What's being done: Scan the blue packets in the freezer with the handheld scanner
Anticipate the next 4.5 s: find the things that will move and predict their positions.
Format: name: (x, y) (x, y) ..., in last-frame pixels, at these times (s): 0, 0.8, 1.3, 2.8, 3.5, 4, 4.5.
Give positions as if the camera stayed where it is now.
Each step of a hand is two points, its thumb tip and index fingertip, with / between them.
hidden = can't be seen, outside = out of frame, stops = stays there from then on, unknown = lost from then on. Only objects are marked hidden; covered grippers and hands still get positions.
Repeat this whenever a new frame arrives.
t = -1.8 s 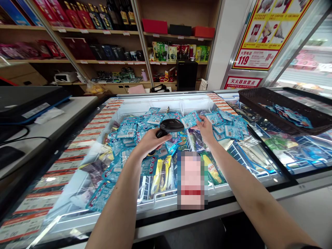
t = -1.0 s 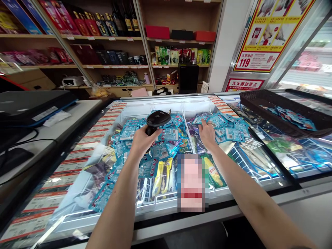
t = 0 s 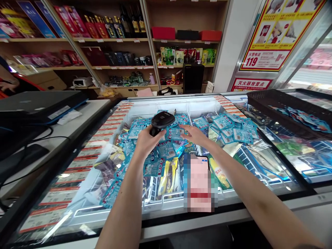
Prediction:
black handheld barcode scanner: (162, 121) (169, 124) (173, 128) (176, 129) (179, 131) (166, 122) (159, 119)
blue packet: (177, 133) (196, 123) (195, 123) (196, 122) (196, 122) (202, 122) (204, 123)
left hand: (165, 132)/(161, 133) (171, 135)/(167, 135) (175, 138)/(170, 138) (178, 139)/(171, 141) (180, 141)/(174, 142) (170, 134)/(166, 136) (163, 131)/(161, 132)
right hand: (181, 135)/(178, 126) (198, 124)/(200, 128) (199, 124)/(202, 128) (200, 124)/(201, 128) (200, 123)/(201, 128) (207, 123)/(207, 123) (207, 123)/(213, 119)

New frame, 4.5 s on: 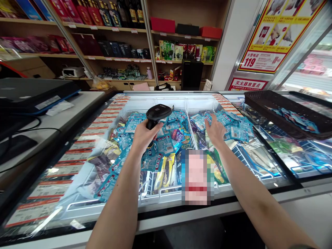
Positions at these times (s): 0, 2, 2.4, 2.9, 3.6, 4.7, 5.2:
black handheld barcode scanner: (158, 113) (166, 120) (171, 124) (173, 126) (171, 124) (151, 113) (152, 114)
left hand: (162, 125)/(159, 126) (169, 131)/(165, 130) (173, 135)/(167, 135) (174, 136)/(168, 135) (172, 134)/(167, 134) (155, 125)/(152, 129) (156, 126)/(153, 128)
right hand: (205, 120)/(211, 116) (195, 119)/(197, 118) (195, 119)/(197, 117) (195, 119)/(197, 118) (198, 119)/(200, 117) (173, 122)/(173, 110) (179, 131)/(176, 125)

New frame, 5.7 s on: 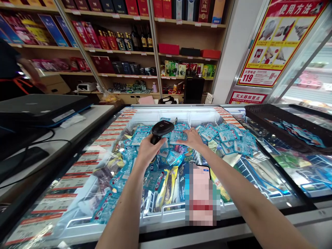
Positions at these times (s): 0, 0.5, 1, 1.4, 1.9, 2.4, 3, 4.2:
black handheld barcode scanner: (162, 129) (167, 130) (181, 133) (183, 138) (185, 140) (173, 132) (168, 129) (171, 131)
blue packet: (181, 131) (199, 127) (208, 130) (203, 131) (204, 131) (221, 131) (220, 131) hidden
left hand: (165, 140)/(161, 142) (170, 141)/(166, 142) (182, 145)/(177, 146) (185, 150)/(179, 150) (187, 151)/(180, 151) (177, 143)/(172, 144) (171, 141)/(168, 142) (174, 141)/(170, 144)
right hand: (178, 142)/(184, 133) (196, 133)/(202, 132) (212, 132)/(217, 135) (209, 132)/(210, 136) (210, 133)/(210, 136) (230, 131)/(231, 129) (222, 135)/(222, 129) (191, 144)/(196, 133)

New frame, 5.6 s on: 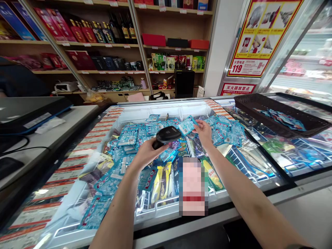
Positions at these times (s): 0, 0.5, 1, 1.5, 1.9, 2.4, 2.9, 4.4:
black handheld barcode scanner: (168, 135) (169, 136) (168, 134) (150, 126) (148, 125) (153, 127) (169, 135) (169, 136)
blue packet: (188, 125) (186, 125) (187, 125) (214, 123) hidden hidden hidden hidden
blue packet: hidden hidden hidden hidden (172, 127) (174, 128) (186, 128) (187, 128)
left hand: (168, 147)/(163, 148) (170, 147)/(165, 147) (170, 145)/(166, 145) (154, 138)/(151, 142) (153, 137)/(150, 140) (157, 138)/(154, 139) (169, 148)/(164, 148) (171, 148)/(165, 150)
right hand: (195, 125)/(195, 122) (194, 125)/(194, 122) (195, 125)/(195, 121) (214, 124)/(213, 119) (181, 128)/(182, 129) (181, 127)/(182, 128) (194, 126)/(194, 124) (194, 127)/(194, 125)

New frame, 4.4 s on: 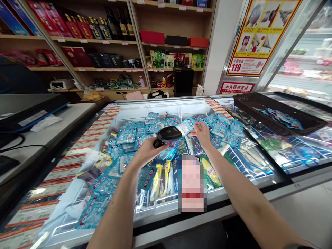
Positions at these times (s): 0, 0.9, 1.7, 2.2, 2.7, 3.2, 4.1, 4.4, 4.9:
black handheld barcode scanner: (169, 134) (152, 125) (145, 124) (144, 124) (147, 125) (150, 125) (166, 134) (165, 134) (161, 131)
blue packet: (186, 127) (207, 121) (205, 121) hidden hidden hidden hidden hidden hidden
blue packet: hidden hidden hidden hidden (175, 127) (180, 125) (187, 125) (188, 126) (190, 123)
left hand: (170, 146)/(165, 148) (155, 138)/(153, 140) (150, 135)/(148, 139) (149, 136)/(147, 139) (151, 136)/(148, 140) (154, 137)/(151, 140) (168, 146)/(163, 148) (168, 145)/(163, 148) (164, 142)/(159, 146)
right hand: (194, 125)/(194, 123) (216, 122)/(215, 119) (200, 127)/(200, 122) (171, 130)/(170, 121) (175, 129)/(178, 123) (181, 125)/(184, 119) (194, 125)/(193, 122) (194, 125)/(193, 122) (197, 124)/(196, 120)

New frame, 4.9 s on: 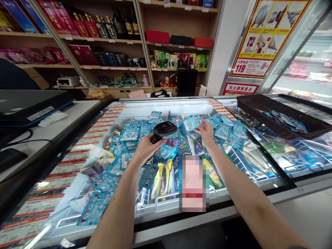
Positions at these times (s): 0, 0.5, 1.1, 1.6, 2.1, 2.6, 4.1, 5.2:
black handheld barcode scanner: (164, 129) (160, 127) (155, 125) (155, 125) (155, 125) (166, 130) (170, 133) (142, 122)
blue packet: (193, 123) (208, 122) (204, 122) hidden hidden hidden hidden hidden
blue packet: hidden hidden hidden (176, 126) (188, 127) (194, 122) (193, 123) (203, 123)
left hand: (167, 140)/(162, 144) (163, 138)/(159, 141) (159, 136)/(156, 139) (158, 136)/(156, 139) (159, 136)/(156, 137) (168, 141)/(164, 145) (172, 145)/(168, 147) (148, 132)/(146, 135)
right hand: (199, 123)/(199, 119) (216, 121)/(216, 116) (193, 127)/(193, 123) (178, 138)/(177, 134) (189, 128)/(189, 129) (199, 124)/(201, 121) (199, 124)/(201, 121) (202, 126)/(201, 120)

